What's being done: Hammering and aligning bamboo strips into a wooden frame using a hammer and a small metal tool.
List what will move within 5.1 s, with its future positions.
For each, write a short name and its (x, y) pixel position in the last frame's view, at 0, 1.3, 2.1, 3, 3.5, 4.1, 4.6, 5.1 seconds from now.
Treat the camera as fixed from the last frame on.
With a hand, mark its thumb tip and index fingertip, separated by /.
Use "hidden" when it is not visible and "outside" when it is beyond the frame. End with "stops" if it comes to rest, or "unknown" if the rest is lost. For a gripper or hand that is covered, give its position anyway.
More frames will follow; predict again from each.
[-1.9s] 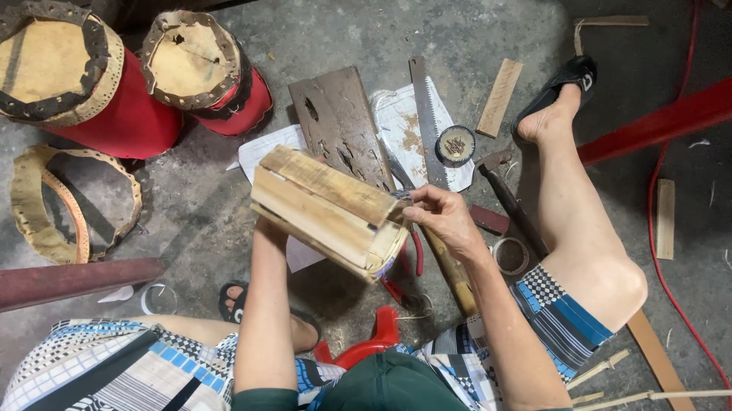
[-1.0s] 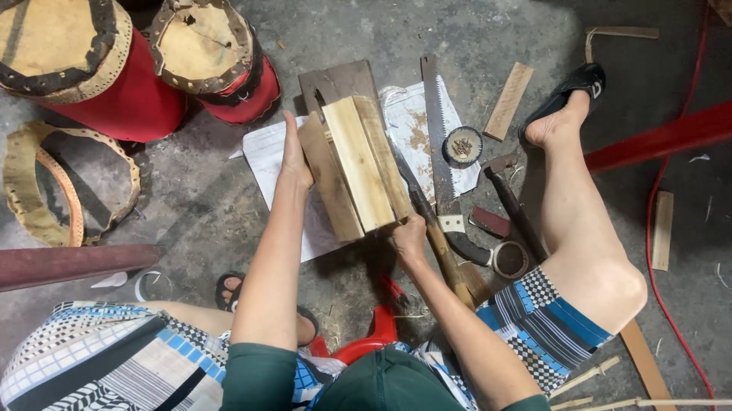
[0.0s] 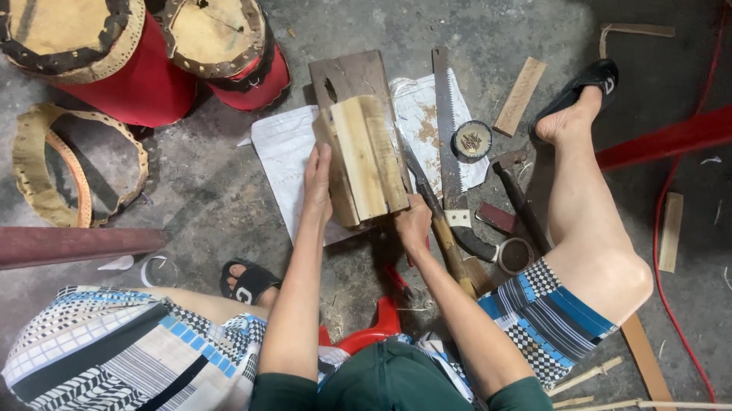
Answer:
wooden slat drum frame: (361, 160) (378, 152) (374, 150) (372, 149) (366, 152) (370, 148) (366, 145) (363, 151)
left hand: (332, 135)/(319, 138) (355, 143)/(340, 141) (347, 148)/(333, 155) (366, 215)/(354, 208) (369, 213)/(355, 205) (371, 212)/(354, 202) (367, 208)/(342, 197) (366, 208)/(341, 200)
right hand: (395, 198)/(399, 195) (400, 207)/(403, 204) (402, 200)/(405, 199) (394, 204)/(396, 205) (397, 204)/(397, 201) (397, 205)/(395, 200) (439, 204)/(443, 179) (424, 207)/(425, 200)

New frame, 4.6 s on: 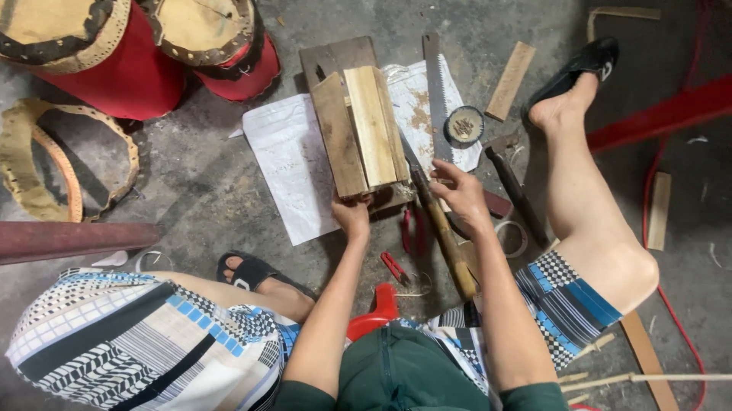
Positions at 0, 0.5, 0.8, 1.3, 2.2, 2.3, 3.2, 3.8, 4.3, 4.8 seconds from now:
left hand: (363, 195)/(338, 187) (362, 195)/(336, 189) (366, 195)/(336, 186) (364, 196)/(340, 186) (360, 201)/(342, 194) (360, 200)/(341, 191) (360, 203)/(344, 193) (354, 210)/(347, 201) (357, 200)/(345, 189) (359, 209)/(333, 201)
right hand: (433, 186)/(436, 162) (419, 192)/(419, 186) (390, 187)/(401, 168) (384, 183)/(385, 174) (386, 180)/(387, 181) stops

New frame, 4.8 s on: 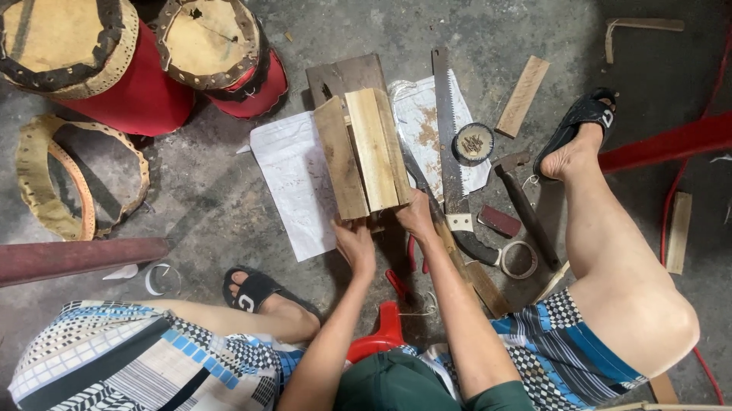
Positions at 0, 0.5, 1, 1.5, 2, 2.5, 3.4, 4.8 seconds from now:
wooden slat drum frame: (361, 155) (363, 158) (368, 156) (368, 156) (372, 160) (374, 167) (374, 155) (371, 148)
left hand: (364, 228)/(338, 219) (379, 231)/(379, 235) (382, 231)/(381, 236) (382, 232)/(381, 236) (385, 230)/(384, 229) (384, 231)/(386, 235) (386, 230)/(388, 230) (386, 221)/(386, 229)
right hand: (391, 200)/(392, 200) (394, 203)/(394, 203) (393, 201)/(396, 201) (400, 213)/(396, 198) (487, 144)/(488, 141) (477, 147)/(482, 144) (477, 163)/(479, 161) (397, 210)/(398, 218)

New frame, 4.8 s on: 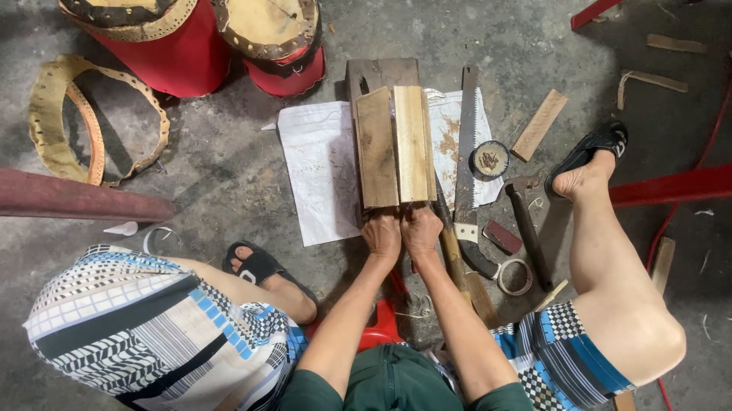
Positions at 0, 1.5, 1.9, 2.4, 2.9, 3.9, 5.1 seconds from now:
red-handled pliers: hidden (425, 231) (425, 236) (443, 275) (424, 229) stops
right hand: (409, 212)/(410, 220) (423, 234)/(436, 229) (416, 251)/(431, 245) (435, 278)/(426, 264) (417, 238)/(428, 221) stops

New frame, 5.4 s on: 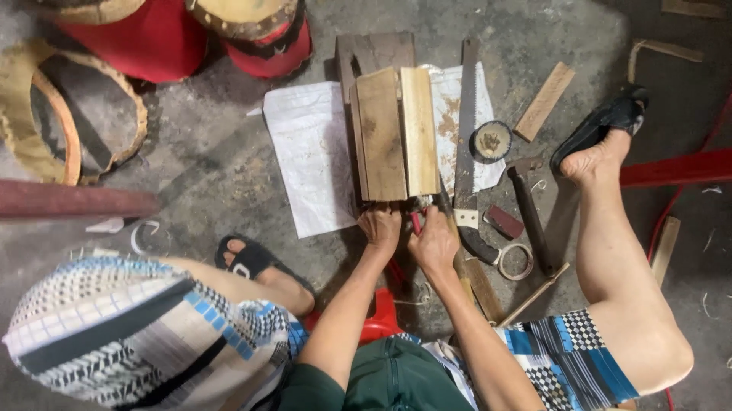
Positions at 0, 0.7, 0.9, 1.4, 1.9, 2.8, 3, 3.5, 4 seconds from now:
right hand: (414, 222)/(426, 215) (411, 224)/(423, 217) (420, 223)/(429, 216) (417, 227)/(426, 217) (414, 235)/(411, 222) (415, 231)/(425, 217) (416, 221)/(427, 215) (411, 229)/(422, 220) (412, 230)/(422, 220)

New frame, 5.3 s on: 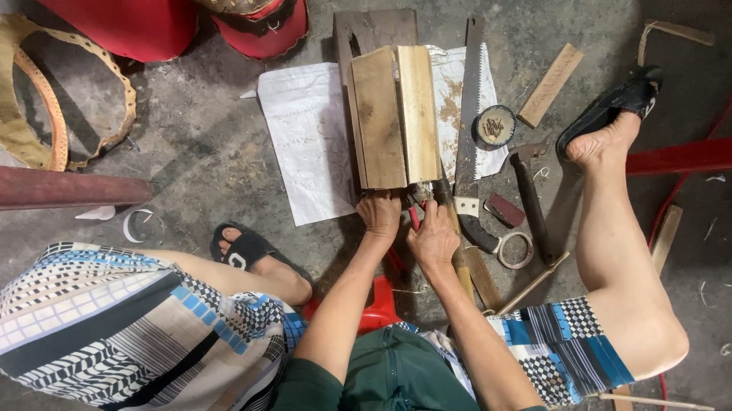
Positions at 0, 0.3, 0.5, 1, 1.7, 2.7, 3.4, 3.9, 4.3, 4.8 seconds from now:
left hand: (389, 194)/(388, 207) (390, 196)/(390, 207) (389, 198)/(389, 208) (392, 198)/(390, 209) (389, 195)/(389, 206) (389, 194)/(389, 208) (387, 201)/(386, 202) (385, 203)/(390, 192) (388, 204)/(393, 191) (389, 205)/(391, 200)
right hand: (417, 224)/(427, 209) (416, 226)/(425, 210) (421, 216)/(431, 200) (413, 212)/(425, 208) (409, 210)/(421, 206) (411, 211)/(425, 207) (414, 219)/(424, 207) (412, 212)/(424, 205) (413, 204)/(426, 202) (418, 207)/(427, 202)

